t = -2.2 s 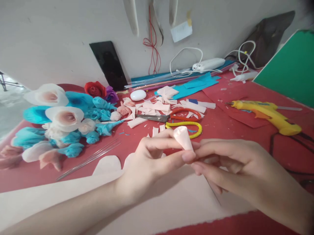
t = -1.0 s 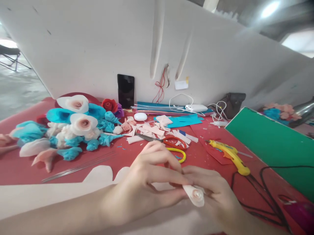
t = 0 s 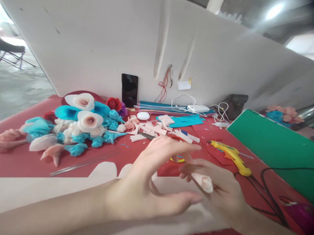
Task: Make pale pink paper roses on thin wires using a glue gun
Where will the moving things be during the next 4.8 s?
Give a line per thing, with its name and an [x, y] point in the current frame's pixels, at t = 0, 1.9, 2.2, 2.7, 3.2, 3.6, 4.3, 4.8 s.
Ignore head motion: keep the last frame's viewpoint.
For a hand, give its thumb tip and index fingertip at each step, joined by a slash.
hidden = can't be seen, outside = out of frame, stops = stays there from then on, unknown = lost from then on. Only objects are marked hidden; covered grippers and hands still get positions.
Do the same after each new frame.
pale pink paper rose on wire: [204, 182] [228, 187] [210, 207] [201, 214] [191, 207] [180, 212] [204, 222] [191, 221]
left hand: [199, 195]/[202, 155] [197, 182]/[203, 181] [193, 176]/[194, 185] [175, 148]/[167, 164] [166, 145]/[159, 150] [159, 136]/[153, 142] [168, 156]/[171, 163] [152, 134]/[145, 138]
right hand: [191, 178]/[182, 177] [194, 187]/[191, 197] [202, 197]/[184, 193] [200, 187]/[185, 184] [194, 178]/[183, 174] [191, 185]/[177, 182] [192, 201]/[181, 204] [188, 188]/[180, 185]

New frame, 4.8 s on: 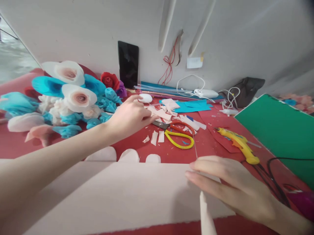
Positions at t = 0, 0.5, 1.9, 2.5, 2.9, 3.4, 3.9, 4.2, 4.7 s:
pale pink paper rose on wire: [207, 219] [186, 169] [185, 163] [201, 148] [198, 143] [205, 155] [200, 154] [186, 125] [169, 113]
left hand: [155, 117]/[147, 123] [170, 139]/[192, 139] [185, 168]/[189, 178] [188, 150]/[194, 157] [172, 125]/[167, 135] [199, 162]/[212, 162] [199, 163]/[208, 159] [191, 137]/[185, 139] [179, 129]/[170, 138]
right hand: [202, 180]/[190, 176] [210, 158]/[195, 153] [192, 171]/[195, 177] [200, 160]/[200, 169] [198, 154]/[199, 165] [200, 161]/[200, 168] [196, 162]/[190, 166] [186, 153]/[179, 156] [155, 158]/[161, 160]

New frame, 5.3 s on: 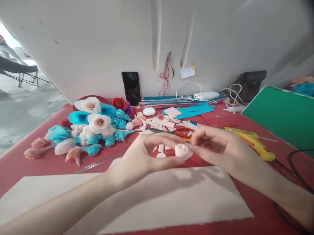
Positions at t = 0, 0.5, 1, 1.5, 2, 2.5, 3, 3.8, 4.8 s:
pale pink paper rose on wire: [182, 151] [185, 156] [194, 172] [204, 163] [200, 175] [192, 166] [190, 162] [198, 159] [201, 153]
pale pink paper petal: [189, 150] [181, 146] [186, 155] [180, 161] [176, 156] [176, 155] [177, 154] [183, 152] [186, 152]
left hand: [184, 161]/[186, 156] [189, 165]/[189, 159] [191, 170]/[191, 167] [202, 188]/[196, 166] [182, 153]/[180, 149] [186, 158]/[193, 158] [185, 153]/[189, 158] [190, 165]/[195, 155] [174, 139]/[181, 129]
right hand: [190, 147]/[195, 151] [192, 174]/[192, 165] [183, 168]/[185, 171] [185, 170]/[186, 176] [185, 171]/[186, 177] [181, 167]/[184, 176] [182, 167]/[182, 174] [183, 172]/[195, 183] [191, 168]/[189, 174]

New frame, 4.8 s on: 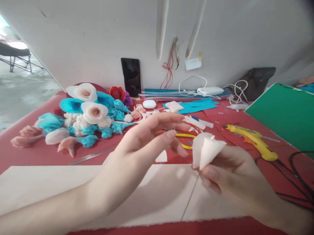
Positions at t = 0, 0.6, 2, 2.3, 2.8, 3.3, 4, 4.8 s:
pale pink paper rose on wire: [210, 150] [203, 158] [201, 132] [198, 133] [202, 124] [202, 120] [199, 123] [198, 127]
pale pink paper petal: [199, 149] [193, 156] [194, 130] [191, 131] [196, 123] [196, 120] [193, 122] [192, 126]
left hand: [179, 133]/[188, 122] [203, 179]/[210, 167] [185, 144]/[186, 151] [187, 153]/[190, 159] [175, 141]/[180, 149] [159, 138]/[160, 141] [150, 125]/[160, 118] [167, 129]/[179, 129]
right hand: [197, 166]/[195, 173] [203, 182]/[197, 186] [199, 142]/[195, 155] [193, 142]/[198, 160] [198, 132]/[205, 151] [200, 129]/[205, 145] [196, 130]/[203, 148] [194, 136]/[199, 151]

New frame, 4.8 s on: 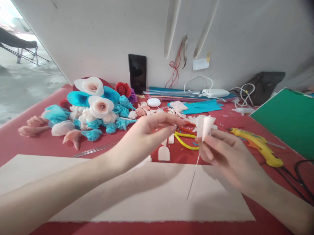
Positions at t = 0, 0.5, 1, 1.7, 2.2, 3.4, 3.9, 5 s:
pale pink paper rose on wire: [207, 127] [207, 147] [212, 153] [206, 153] [200, 145] [191, 168] [192, 173] [199, 196]
pale pink paper petal: [200, 125] [203, 146] [208, 153] [204, 153] [199, 147] [189, 173] [192, 174] [199, 197]
left hand: [174, 127]/[187, 128] [200, 147]/[221, 151] [207, 168]/[219, 168] [207, 167]/[213, 186] [201, 152]/[209, 170] [195, 185]/[213, 162] [199, 187]/[212, 185] [202, 194]/[217, 202]
right hand: [202, 136]/[206, 151] [198, 163]/[187, 167] [200, 172]/[195, 179] [201, 174]/[202, 184] [196, 161]/[198, 179] [193, 185]/[190, 191] [193, 195]/[199, 194] [197, 197]/[202, 208]

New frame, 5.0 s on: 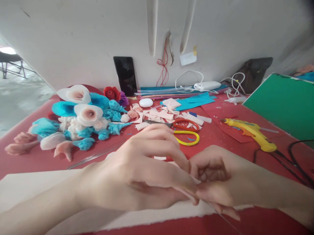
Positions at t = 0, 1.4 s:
pale pink paper rose on wire: [189, 195] [193, 185]
left hand: [190, 192]/[205, 199] [186, 176]/[190, 193]
right hand: [187, 196]/[194, 206] [197, 179]/[191, 178]

